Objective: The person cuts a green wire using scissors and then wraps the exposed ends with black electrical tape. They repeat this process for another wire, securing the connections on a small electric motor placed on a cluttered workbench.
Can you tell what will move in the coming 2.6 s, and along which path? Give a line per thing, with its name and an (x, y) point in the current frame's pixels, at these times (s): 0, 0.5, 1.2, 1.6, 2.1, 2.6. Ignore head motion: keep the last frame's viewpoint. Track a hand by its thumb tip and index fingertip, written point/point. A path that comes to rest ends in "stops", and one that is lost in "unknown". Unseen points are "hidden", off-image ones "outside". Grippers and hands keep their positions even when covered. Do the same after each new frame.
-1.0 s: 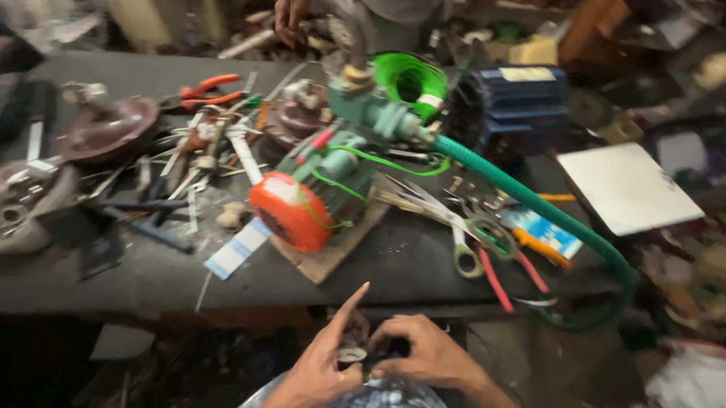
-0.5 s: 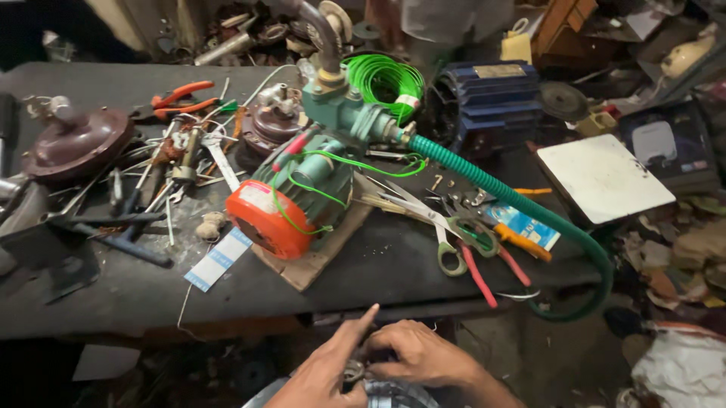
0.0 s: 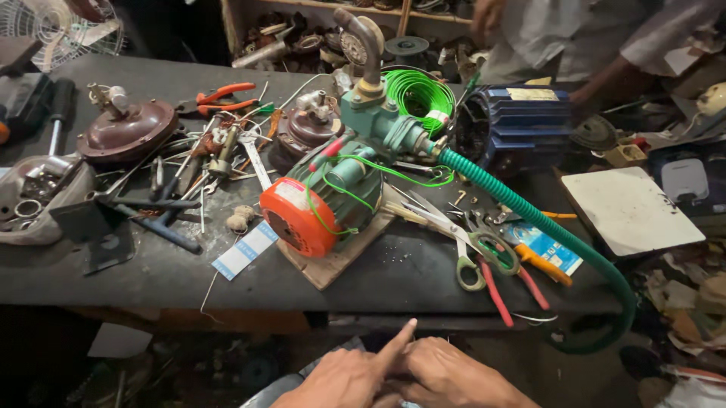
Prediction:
black electrical tape roll: (318, 356) (263, 332) (230, 263) (212, 227) stops
small piece of black tape: hidden hidden (441, 276) (420, 266) hidden hidden
left hand: (391, 396)/(404, 318) (291, 336)/(285, 272) (239, 218)/(222, 185) (305, 238)/(296, 204) (374, 223)/(341, 177) (371, 216)/(334, 172)
right hand: (399, 392)/(385, 373) (503, 395)/(487, 375) (443, 286)/(451, 281) (428, 277)/(429, 264) (448, 221)/(419, 225) (385, 213)/(393, 194)

